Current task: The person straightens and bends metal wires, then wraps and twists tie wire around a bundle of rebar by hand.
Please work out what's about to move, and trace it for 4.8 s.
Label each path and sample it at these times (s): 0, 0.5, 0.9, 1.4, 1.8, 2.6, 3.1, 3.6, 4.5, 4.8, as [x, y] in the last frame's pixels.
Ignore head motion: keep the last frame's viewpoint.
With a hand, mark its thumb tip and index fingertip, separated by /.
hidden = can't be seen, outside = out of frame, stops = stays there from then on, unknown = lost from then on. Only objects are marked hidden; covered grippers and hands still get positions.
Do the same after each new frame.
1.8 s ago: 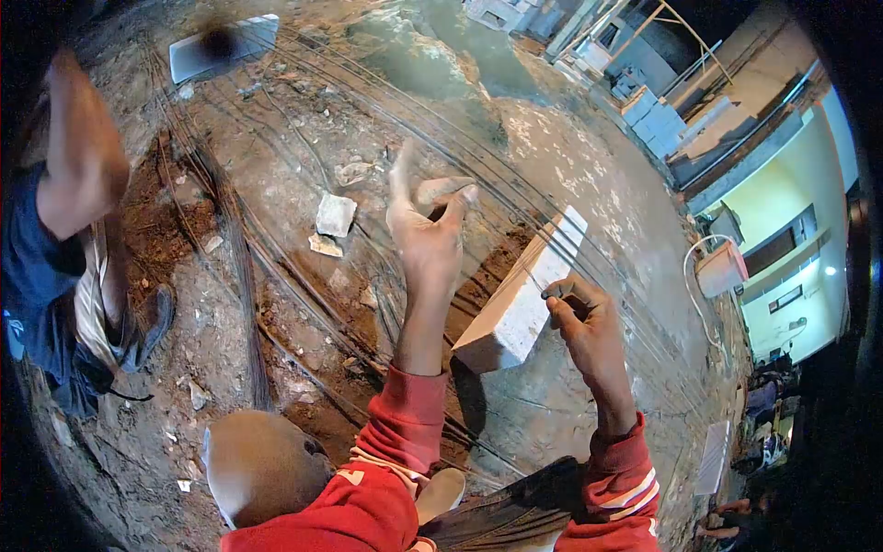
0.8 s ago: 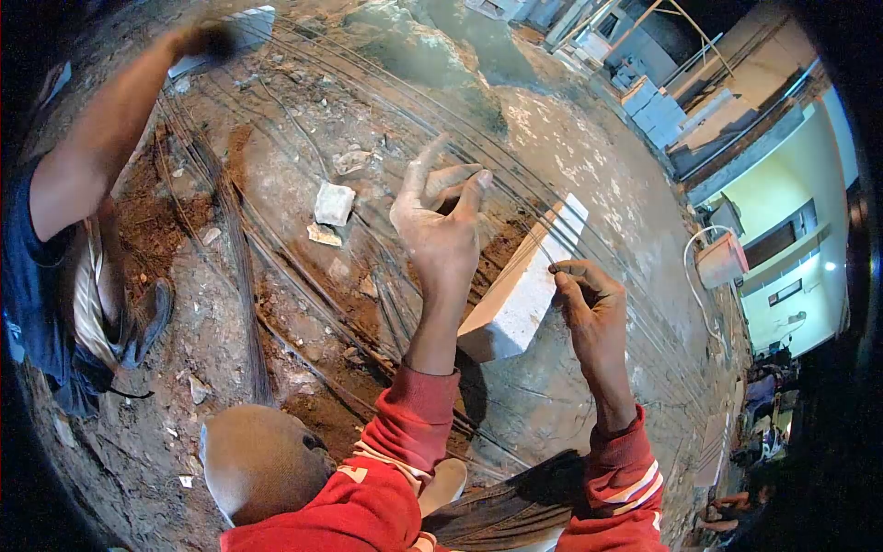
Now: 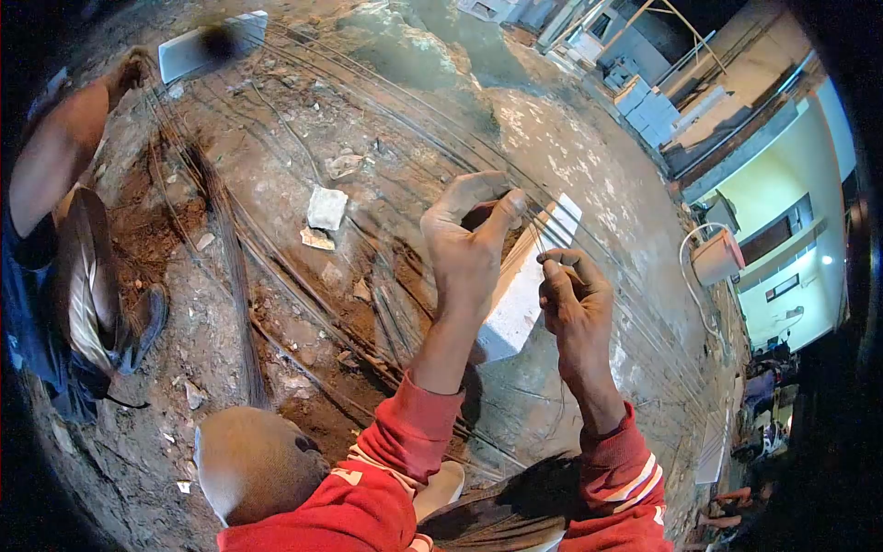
thin metal tie wire: [539, 257] [538, 261] [535, 263] [531, 270] [533, 270] [529, 271] [542, 261] [542, 265] [545, 261] [522, 273]
left hand: [517, 197]/[501, 173] [513, 190]/[501, 181] [499, 179]/[492, 175] [486, 177]/[497, 164] [479, 182]/[487, 169] [511, 195]/[502, 175] [510, 196]/[494, 190] [528, 196]/[529, 188] [492, 192]/[490, 180] [489, 195]/[476, 179]
right hand: [551, 263]/[543, 263] [552, 264]/[542, 267] [552, 265]/[541, 272] [543, 274]/[534, 281] [548, 271]/[534, 276] [543, 276]/[531, 283] [554, 265]/[545, 278] [553, 269]/[547, 281] [546, 270]/[543, 278] [528, 279]/[530, 290]

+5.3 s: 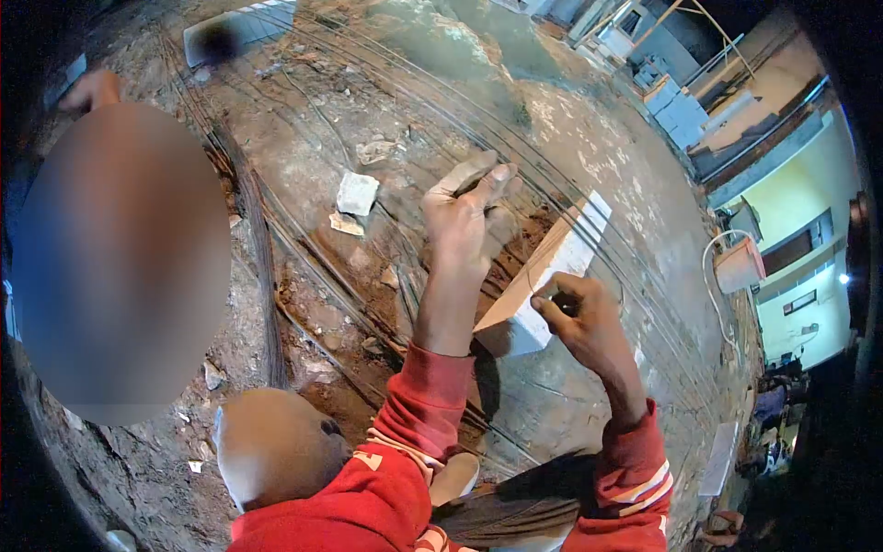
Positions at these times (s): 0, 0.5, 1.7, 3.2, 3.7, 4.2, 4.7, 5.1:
thin metal tie wire: [533, 290] [540, 291] [525, 259] [657, 321] [615, 268] [570, 257] [556, 265] [552, 275]
left hand: [502, 170]/[490, 155] [497, 173]/[492, 174] [468, 171]/[467, 173] [632, 301]/[641, 297] [578, 191]/[580, 197] [493, 151]/[481, 147] [489, 163]/[496, 166] [552, 212]/[557, 221]
right hand: [547, 294]/[552, 297] [558, 298]/[555, 311] [560, 281]/[558, 273] [675, 340]/[684, 324] [635, 304]/[628, 297] [606, 316]/[598, 310] [596, 324]/[589, 318] [718, 232]/[677, 197]

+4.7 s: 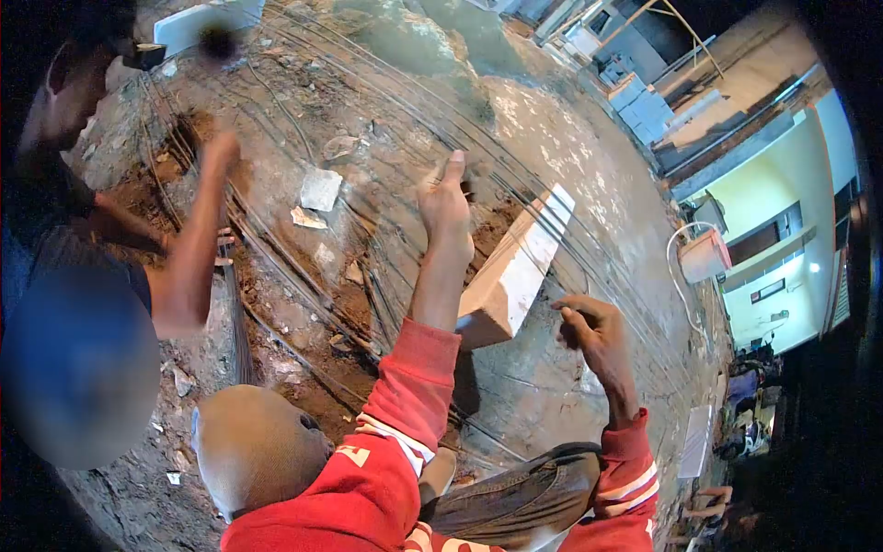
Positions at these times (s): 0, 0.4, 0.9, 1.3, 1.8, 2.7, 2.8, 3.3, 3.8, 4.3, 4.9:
thin metal tie wire: [524, 254] [520, 264] [537, 252] [535, 248] [535, 241] [535, 243] [517, 237] [566, 258] [566, 256] [561, 248] [507, 235]
left hand: [457, 154]/[463, 158] [519, 202]/[524, 211] [550, 224]/[559, 217] [537, 214]/[557, 219] [536, 205]/[558, 206] [542, 204]/[561, 208] [521, 193]/[540, 197] [584, 241]/[593, 250] [585, 237]/[597, 238] [581, 228]/[594, 241] [502, 191]/[516, 203]
right hand: [566, 312]/[558, 306] [686, 219]/[644, 187] [655, 225]/[623, 197] [656, 227]/[625, 200] [654, 225]/[627, 199] [651, 230]/[625, 203] [650, 230]/[621, 201] [646, 232]/[622, 212] [639, 229]/[618, 213] [626, 223]/[594, 206] [647, 222]/[628, 254]

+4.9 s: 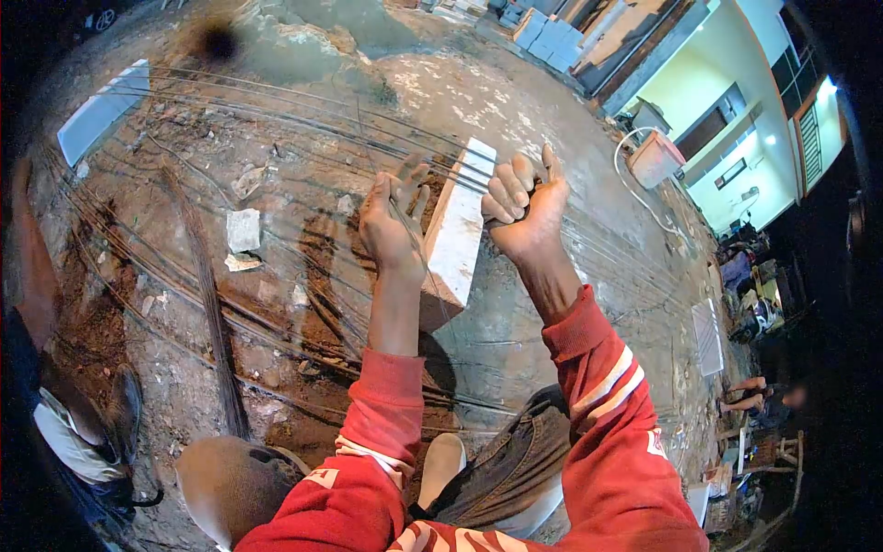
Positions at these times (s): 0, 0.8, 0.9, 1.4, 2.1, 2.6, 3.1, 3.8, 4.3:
thin metal tie wire: [399, 214] [428, 206] [430, 209] [465, 217] [465, 216] [423, 217] [412, 222] [405, 225] [393, 221]
left hand: [378, 173]/[396, 179] [414, 170]/[441, 165] [418, 170]/[444, 163] [474, 193]/[492, 184] [478, 186]/[501, 187] [411, 178]/[433, 197] [391, 182]/[410, 196] [384, 186]/[397, 179] [367, 180]/[384, 182]
right hand: [549, 146]/[536, 187] [556, 154]/[519, 147] [555, 153]/[519, 146] [555, 154]/[524, 150] [548, 156]/[519, 151] [547, 154]/[515, 150] [544, 151]/[528, 186] [538, 152]/[540, 182] [507, 168]/[507, 181]

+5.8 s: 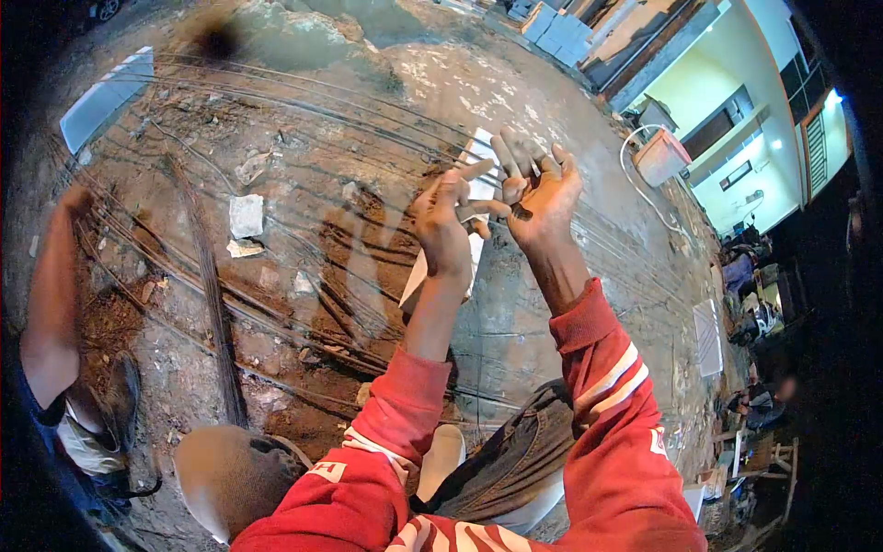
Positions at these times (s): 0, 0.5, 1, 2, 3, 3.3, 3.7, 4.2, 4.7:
thin metal tie wire: [455, 213] [451, 212] [427, 201] [467, 206] [447, 208] [464, 208] [425, 202] [462, 207] [437, 206]
left hand: [454, 172]/[470, 195] [446, 168]/[466, 190] [417, 157]/[439, 177] [466, 170]/[496, 173] [434, 167]/[466, 182] [476, 174]/[493, 198] [416, 159]/[443, 177] [461, 171]/[478, 194] [424, 166]/[442, 194]
right hand: [560, 145]/[529, 141] [553, 148]/[526, 144] [548, 149]/[517, 145] [541, 153]/[509, 143] [557, 149]/[524, 140] [549, 152]/[520, 145] [545, 148]/[516, 138] [550, 150]/[519, 144] [550, 144]/[532, 160]

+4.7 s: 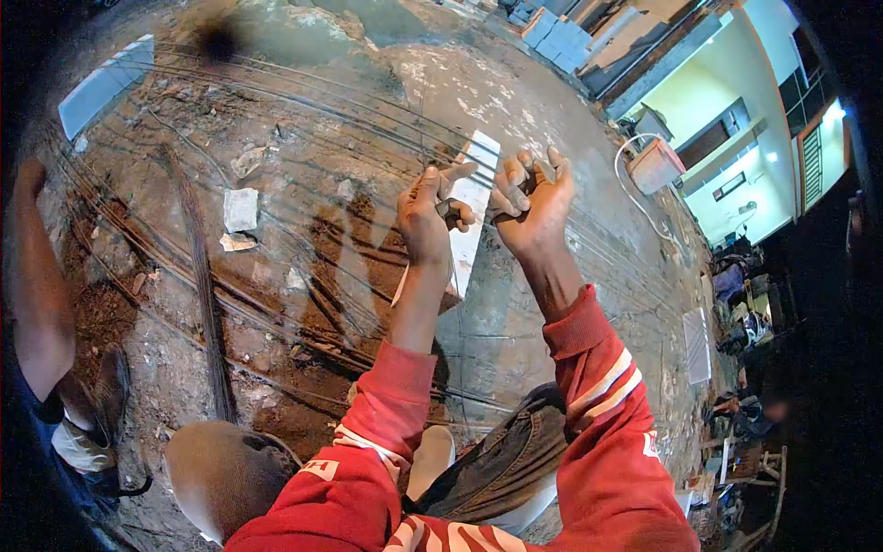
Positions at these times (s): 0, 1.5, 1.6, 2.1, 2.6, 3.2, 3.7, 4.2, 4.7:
thin metal tie wire: [437, 206] [412, 210] [415, 213] [416, 214] [421, 215] [421, 218] [426, 223] [446, 224] [440, 223]
left hand: [425, 165]/[443, 194] [394, 170]/[407, 184] [395, 169]/[408, 183] [394, 171]/[408, 187] [406, 173]/[416, 192] [405, 179]/[413, 191] [415, 179]/[424, 194] [437, 183]/[447, 198] [429, 182]/[439, 198]
right hand: [551, 148]/[533, 164] [474, 173]/[469, 176] [480, 170]/[476, 172] [485, 166]/[482, 169] [459, 173]/[461, 187] [456, 176]/[461, 190] [513, 154]/[523, 163] [506, 159]/[518, 168] [514, 155]/[522, 164]

